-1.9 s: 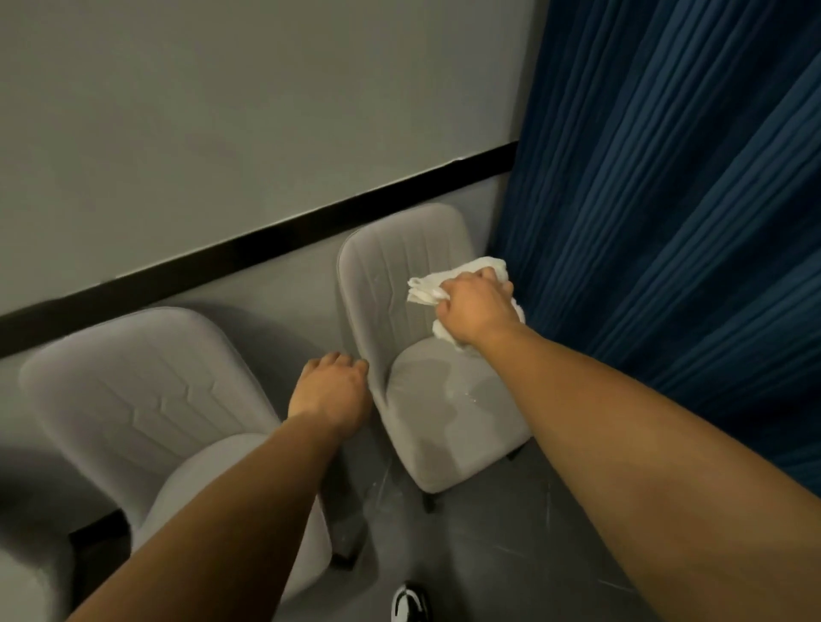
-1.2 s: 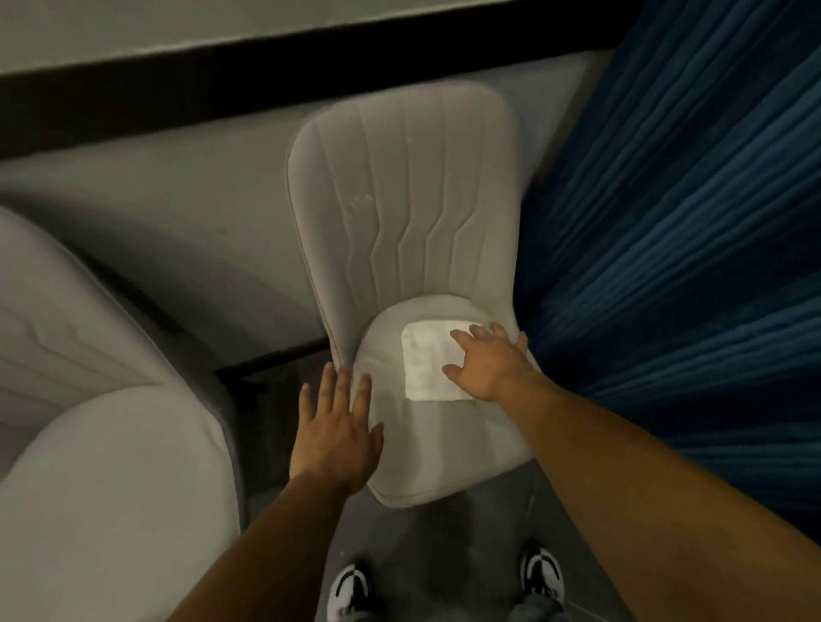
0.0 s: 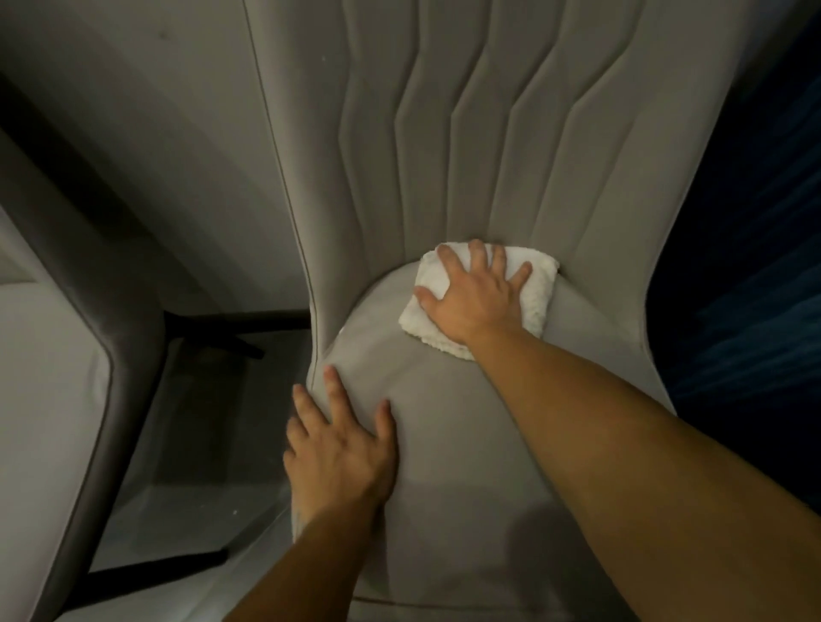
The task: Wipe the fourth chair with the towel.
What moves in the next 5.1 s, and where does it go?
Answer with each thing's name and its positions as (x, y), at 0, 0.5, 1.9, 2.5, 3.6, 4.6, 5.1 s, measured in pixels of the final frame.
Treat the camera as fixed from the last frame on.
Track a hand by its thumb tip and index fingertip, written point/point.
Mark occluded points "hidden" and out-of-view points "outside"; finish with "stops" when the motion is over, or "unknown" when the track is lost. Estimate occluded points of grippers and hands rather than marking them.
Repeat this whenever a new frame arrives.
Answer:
white towel: (478, 299) (475, 334) (503, 396) (482, 345) (377, 399) (374, 510) (496, 315)
left hand: (387, 399)/(326, 365) (347, 363)/(315, 384) (340, 366)/(316, 385) (325, 185)/(266, 175) (328, 174)/(288, 184) (328, 175)/(291, 188) (330, 174)/(294, 193)
right hand: (416, 286)/(441, 247) (404, 354)/(422, 294) (428, 400)/(443, 333) (413, 334)/(434, 287) (307, 455)/(299, 400) (324, 601)/(285, 530) (427, 303)/(471, 255)

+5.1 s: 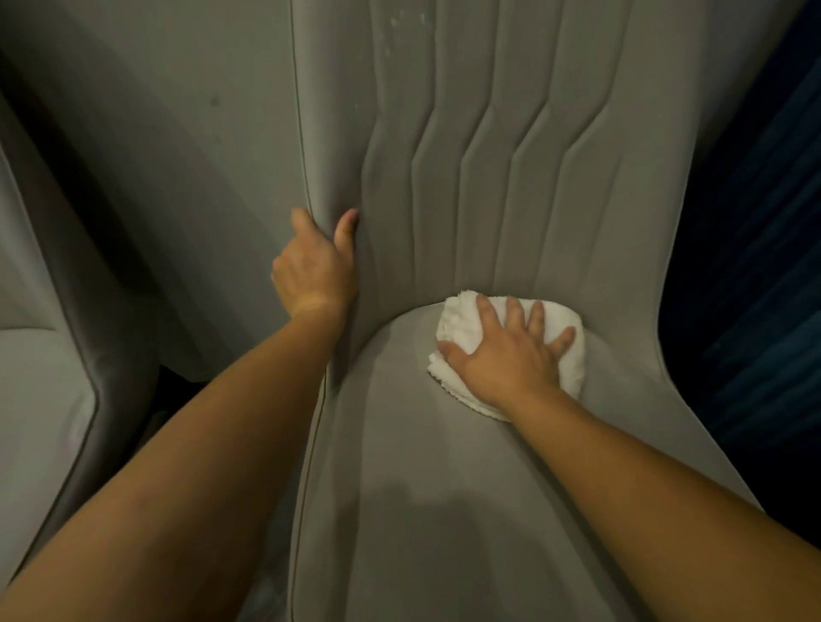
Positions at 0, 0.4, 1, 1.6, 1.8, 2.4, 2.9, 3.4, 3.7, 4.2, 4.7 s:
white towel: (508, 351) (509, 368) (445, 337) (508, 287) (463, 85) (387, 1) (340, 151) outside (314, 88) outside (619, 91)
left hand: (349, 210)/(312, 231) (352, 218)/(315, 246) (364, 332)/(334, 355) (359, 326)/(316, 331) (358, 319)/(306, 305) (348, 315)/(302, 285) stops
right hand: (439, 338)/(478, 296) (440, 388)/(465, 327) (405, 351)/(400, 317) (500, 240)/(497, 250) (442, 93)/(470, 45) (362, 77)/outside (324, 220)/(286, 161) outside (286, 166)/(264, 113) (513, 6)/outside (552, 139)/(576, 58)

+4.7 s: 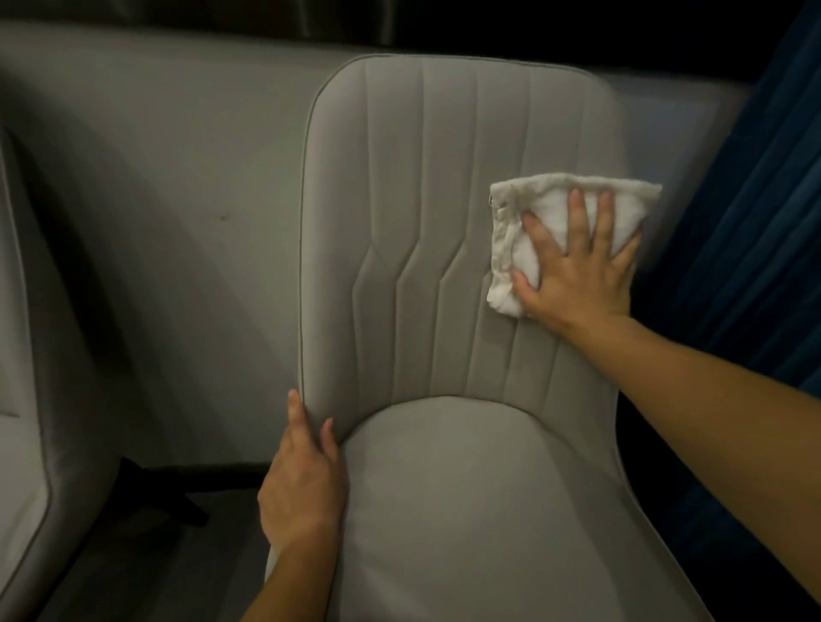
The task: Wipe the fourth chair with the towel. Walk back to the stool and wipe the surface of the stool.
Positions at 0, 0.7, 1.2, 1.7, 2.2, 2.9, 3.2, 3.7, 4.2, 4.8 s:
white towel: (567, 241) (540, 141) (586, 394) (582, 326) (607, 464) (594, 510) (606, 545) outside hidden hidden
left hand: (330, 422)/(290, 392) (336, 422)/(296, 394) (333, 421)/(295, 395) (334, 422)/(296, 393) (332, 423)/(295, 393) (330, 425)/(294, 396) (330, 448)/(286, 398) outside unknown
right hand: (515, 271)/(533, 213) (507, 194)/(504, 126) (565, 434)/(560, 375) (533, 355)/(547, 289) (570, 481)/(582, 404) (527, 544)/(558, 462) (551, 553)/(561, 506) outside unknown

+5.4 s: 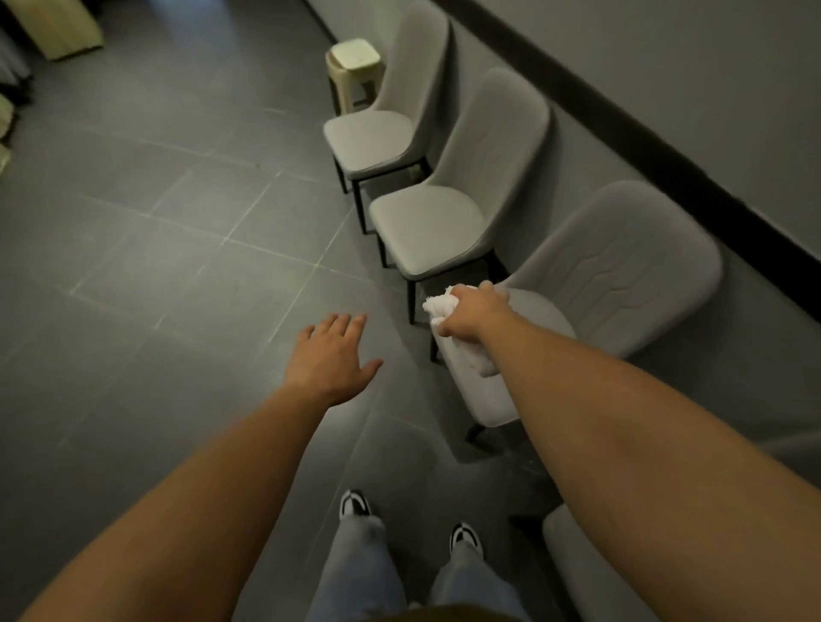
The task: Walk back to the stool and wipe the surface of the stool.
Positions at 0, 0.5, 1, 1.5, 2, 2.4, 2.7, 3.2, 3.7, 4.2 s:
white towel: (462, 326) (381, 271) (350, 193) (315, 113) (275, 74) (262, 49) (277, 32) (288, 4) outside outside
left hand: (380, 355)/(359, 308) (296, 276)/(279, 246) (254, 200)/(243, 180) (249, 110)/(236, 99) (195, 71)/(186, 64) (191, 42)/(185, 38) (207, 12)/(200, 8) outside outside outside
right hand: (431, 329)/(448, 295) (353, 273)/(372, 251) (328, 189)/(349, 175) (294, 111)/(309, 104) (258, 70)/(272, 66) (248, 45)/(263, 42) (263, 29)/(279, 26) outside/(292, 0) outside outside

